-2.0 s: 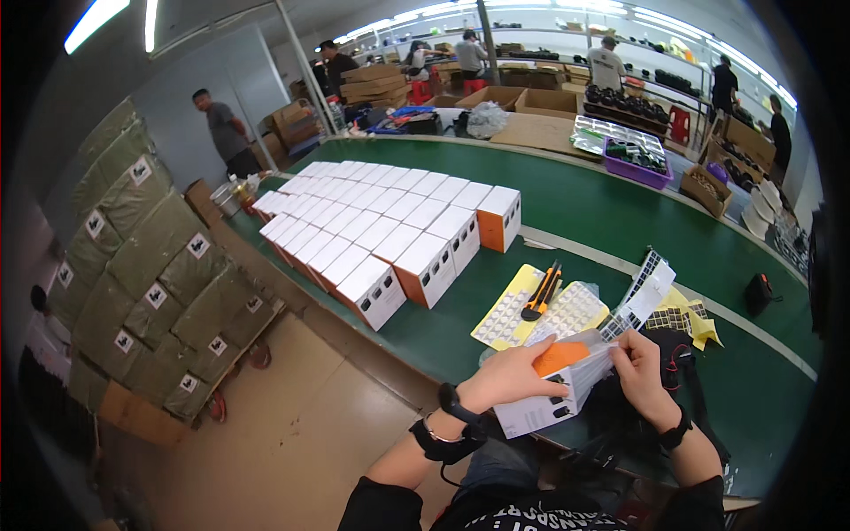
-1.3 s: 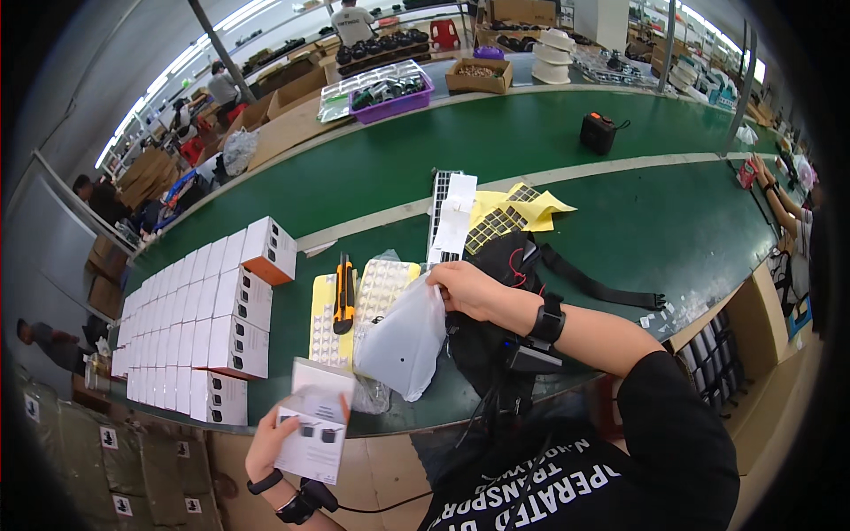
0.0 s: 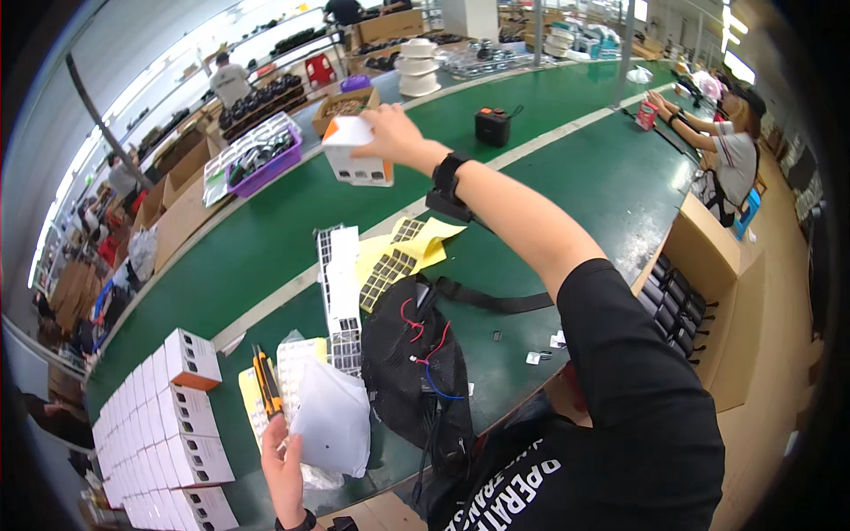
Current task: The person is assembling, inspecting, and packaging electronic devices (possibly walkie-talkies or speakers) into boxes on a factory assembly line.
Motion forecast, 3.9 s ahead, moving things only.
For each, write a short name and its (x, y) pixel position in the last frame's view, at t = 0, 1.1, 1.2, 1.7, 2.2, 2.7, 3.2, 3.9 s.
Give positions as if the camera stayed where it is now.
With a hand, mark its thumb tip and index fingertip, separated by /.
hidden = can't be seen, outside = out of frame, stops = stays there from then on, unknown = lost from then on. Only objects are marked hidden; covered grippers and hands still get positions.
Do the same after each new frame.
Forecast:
white and orange product box: (359, 153) (59, 394) (196, 282) (445, 176) (519, 93) (559, 127) stops
small white instruction leaflet: hidden hidden hidden hidden (276, 210) (296, 244) stops
left hand: (291, 437)/(273, 417) (247, 278)/(236, 273) (245, 288)/(234, 273) (289, 248)/(284, 227) (282, 216)/(282, 219) (272, 323)/(258, 316) (324, 463)/(315, 451) (284, 395)/(277, 379)
right hand: (353, 159)/(368, 128) (351, 215)/(328, 184) (344, 249)/(326, 196) (378, 243)/(367, 200) (428, 152)/(417, 161) (408, 179)/(420, 178) (343, 384)/(341, 386) (375, 367)/(351, 326)

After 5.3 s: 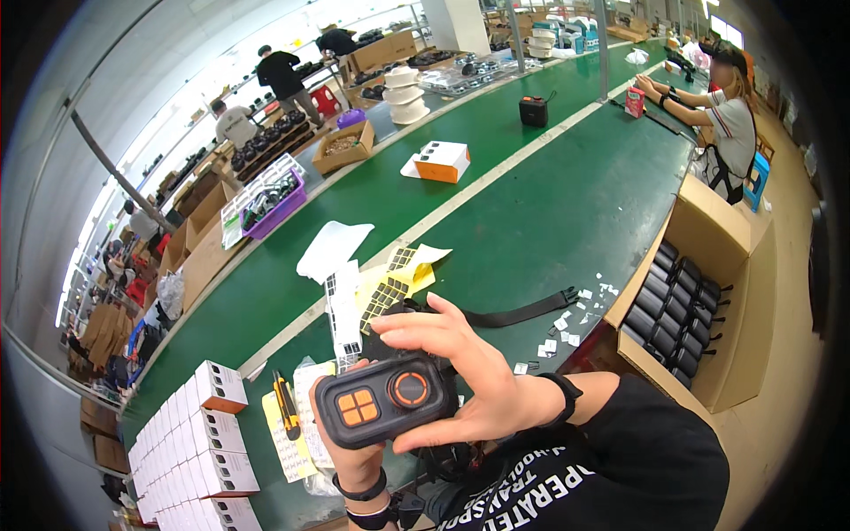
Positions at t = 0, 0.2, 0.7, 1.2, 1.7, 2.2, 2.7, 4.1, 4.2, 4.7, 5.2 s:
black speaker with orange buttons: (385, 401) (386, 414) (400, 432) (390, 421) (370, 419) (369, 422) (367, 419) (385, 418) (385, 419) (391, 415) (346, 393)
left hand: (385, 438)/(329, 372) (385, 438)/(333, 375) (414, 471)/(358, 418) (332, 419)/(333, 389) (346, 442)/(311, 410) (365, 455)/(305, 419) (358, 447)/(310, 417) (340, 421)/(331, 394) (341, 423)/(331, 394) (344, 423)/(333, 395) (325, 403)/(357, 376)
right hand: (403, 442)/(392, 334) (407, 455)/(401, 344) (430, 464)/(397, 371) (416, 382)/(386, 361) (410, 439)/(417, 433) (413, 445)/(422, 439) (409, 437)/(422, 440) (403, 432)/(400, 421) (402, 432)/(401, 420) (397, 396)/(384, 310) (385, 420)/(369, 343)

